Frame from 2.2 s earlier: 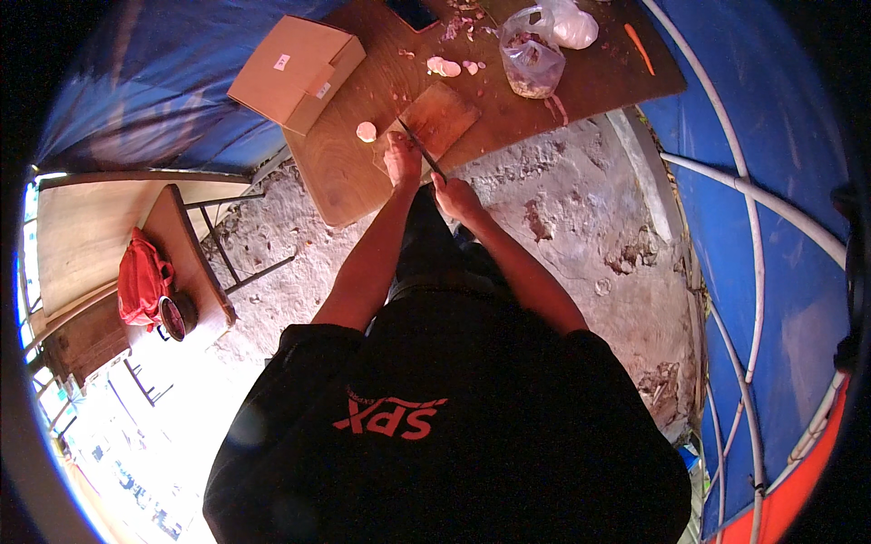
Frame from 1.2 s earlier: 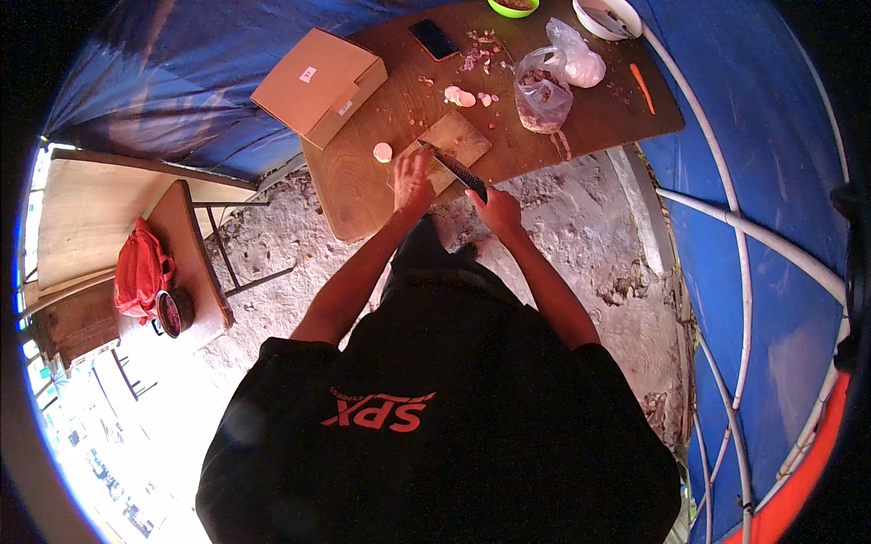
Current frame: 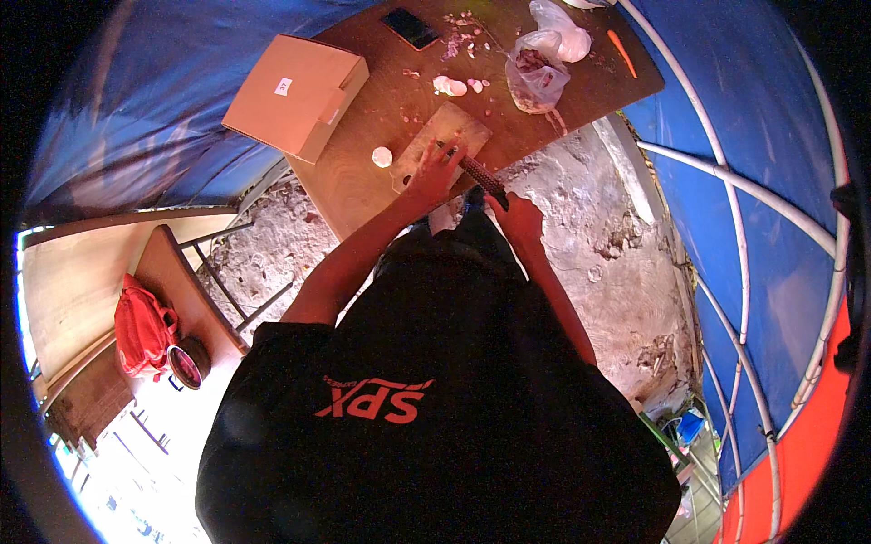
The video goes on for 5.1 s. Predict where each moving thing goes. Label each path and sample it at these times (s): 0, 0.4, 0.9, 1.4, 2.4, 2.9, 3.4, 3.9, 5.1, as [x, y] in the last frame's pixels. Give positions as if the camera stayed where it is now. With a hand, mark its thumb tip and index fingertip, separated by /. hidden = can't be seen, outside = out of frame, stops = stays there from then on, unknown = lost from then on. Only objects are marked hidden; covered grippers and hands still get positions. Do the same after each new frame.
kitchen knife with dark blade: [483, 180] [488, 177] [478, 171] [547, 188] [487, 165] [459, 177] [475, 179] [465, 187] [441, 177]
small peeled shallot: hidden hidden hidden hidden [404, 117] [386, 176] [434, 166] [431, 167] [423, 162]
left hand: [450, 180]/[467, 147] [431, 191]/[437, 157] [418, 158]/[409, 146] [466, 94]/[454, 83] [415, 116]/[404, 108] [390, 173]/[384, 171] [439, 167]/[433, 164] [428, 163]/[419, 151] [420, 158]/[417, 153]
right hand: [488, 198]/[508, 205] [507, 200]/[525, 210] [506, 189]/[522, 200] [558, 214]/[560, 233] [513, 188]/[526, 204] [479, 198]/[496, 207] [488, 207]/[498, 227] [484, 209]/[490, 230] [456, 201]/[465, 221]

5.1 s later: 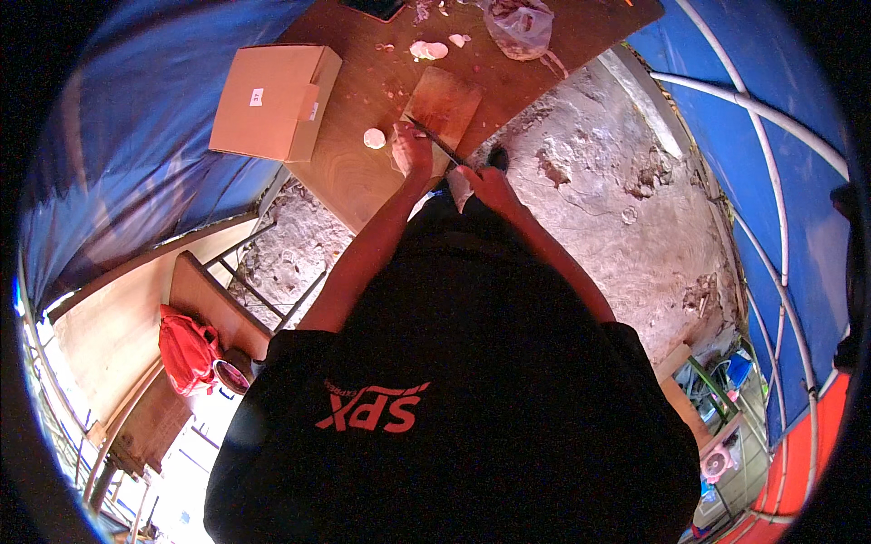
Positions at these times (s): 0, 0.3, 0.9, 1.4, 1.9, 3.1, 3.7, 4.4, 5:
right hand: [461, 168]/[476, 186] [464, 175]/[479, 195] [458, 168]/[472, 189] [450, 159]/[458, 172] [465, 175]/[478, 195] [447, 158]/[459, 172] [454, 167]/[464, 186] [466, 161]/[480, 186] [467, 167]/[483, 190]

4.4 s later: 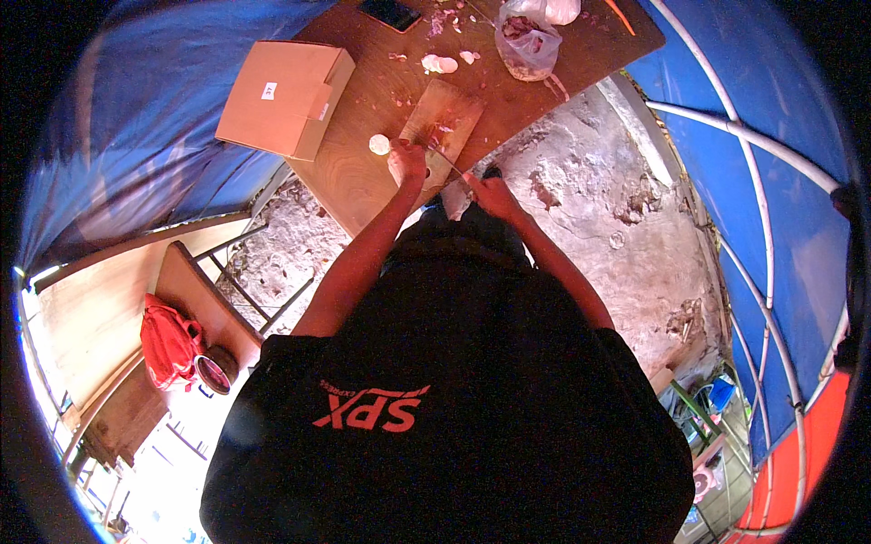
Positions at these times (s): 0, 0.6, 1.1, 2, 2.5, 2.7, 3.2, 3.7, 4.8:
kitchen knife with dark blade: [452, 165] [446, 162] [445, 161] [474, 121] [492, 116] [499, 118] [465, 148] [465, 147] [465, 163]
left hand: [416, 146]/[406, 142] [424, 153]/[424, 149] [419, 153]/[399, 145] [452, 134]/[443, 102] [459, 138]/[453, 101] [435, 151]/[419, 114] [404, 170]/[387, 151] [440, 180]/[417, 144] [452, 75]/[444, 49]
right hand: [466, 173]/[478, 200] [466, 179]/[480, 204] [469, 182]/[486, 196] [496, 132]/[516, 139] [514, 125]/[533, 127] [530, 127]/[549, 131] [497, 146]/[521, 150] [499, 156]/[520, 171] [493, 182]/[508, 209]

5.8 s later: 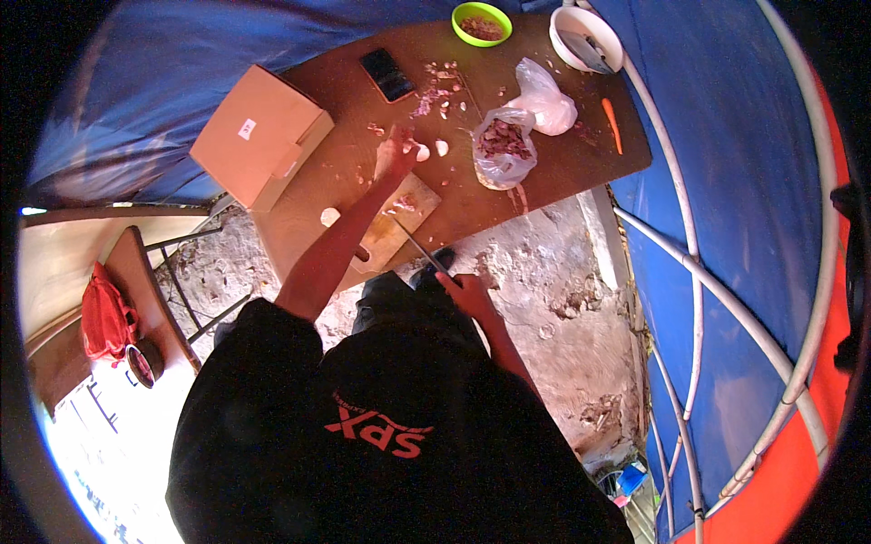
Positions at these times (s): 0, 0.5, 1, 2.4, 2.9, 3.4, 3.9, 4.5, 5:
kitchen knife with dark blade: [423, 252] [417, 246] [408, 255] [412, 249] [400, 244] [401, 256] [398, 254] [389, 243] [390, 245]
small peeled shallot: [400, 203] [376, 229] [373, 234] [379, 228] [376, 221] [369, 224] stops
left hand: [414, 147]/[408, 134] [387, 233]/[377, 217] [369, 217]/[365, 215] [381, 222]/[368, 198] [380, 220]/[375, 216] [371, 216]/[364, 211] stops
right hand: [440, 276]/[451, 292] [437, 267]/[442, 292] [424, 283]/[436, 298] [425, 274]/[431, 294] [416, 271]/[423, 291] [411, 283]/[419, 302] [402, 279]/[418, 291] [404, 271]/[412, 284] [397, 280]/[408, 280]

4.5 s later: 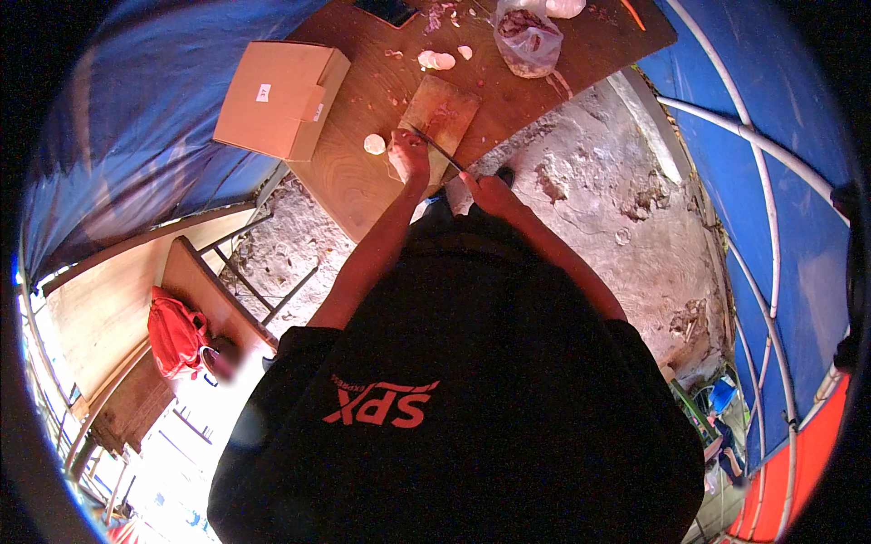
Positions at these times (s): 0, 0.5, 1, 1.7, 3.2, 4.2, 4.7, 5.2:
kitchen knife with dark blade: [441, 151] [442, 153] [428, 142] [436, 148] [432, 146] [433, 148] [459, 169] [434, 147]
right hand: [463, 173]/[476, 190] [459, 184]/[470, 187] [446, 163]/[459, 178] [454, 182]/[461, 170] [449, 177]/[456, 170] [449, 170]/[463, 181] [477, 191]/[490, 200] [455, 172]/[449, 157]

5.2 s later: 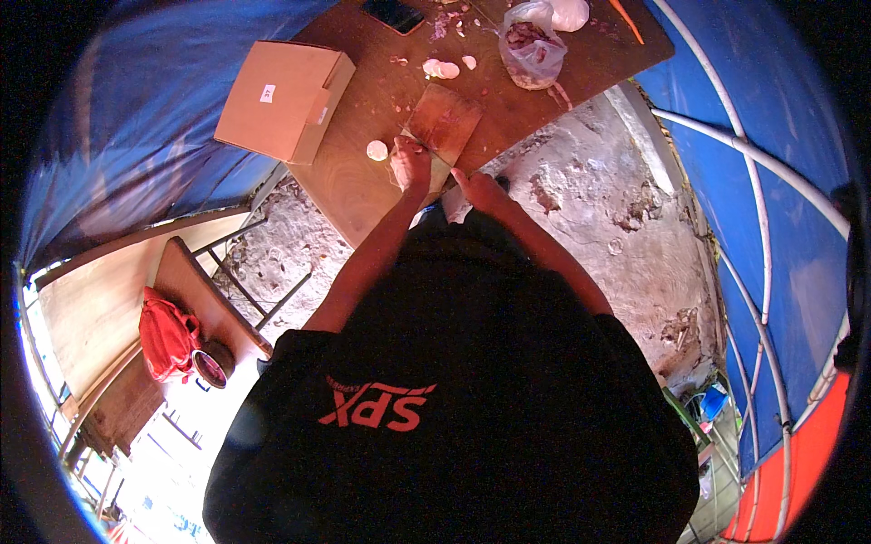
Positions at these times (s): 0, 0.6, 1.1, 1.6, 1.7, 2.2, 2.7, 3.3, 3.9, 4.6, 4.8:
kitchen knife with dark blade: [435, 155] [447, 165] [452, 148] [466, 143] [471, 150] [481, 159] [486, 171] [495, 180] [493, 127] outside outside
wooden cutting board: [440, 135] [440, 135] [440, 135] [440, 135] [440, 135] [440, 135] [432, 140] [438, 141] [425, 104] outside outside
pile of sliced shallot: [448, 124] [448, 124] [448, 124] [448, 124] [448, 124] [448, 124] [448, 124] [451, 120] [436, 73] outside hidden
left hand: [418, 147]/[410, 142] [418, 145]/[410, 140] [423, 138]/[407, 135] [435, 143]/[425, 122] [452, 153]/[455, 125] [436, 136]/[448, 107] [416, 190]/[403, 166] [414, 173]/[403, 172] [401, 136]/[406, 127] outside outside
right hand: [456, 180]/[451, 165] [463, 182]/[479, 202] [471, 166]/[491, 182] [479, 169]/[500, 176] [481, 173]/[501, 177] [495, 189]/[515, 196] [495, 205]/[512, 212] [502, 213]/[515, 223] [507, 165]/[521, 175] outside outside

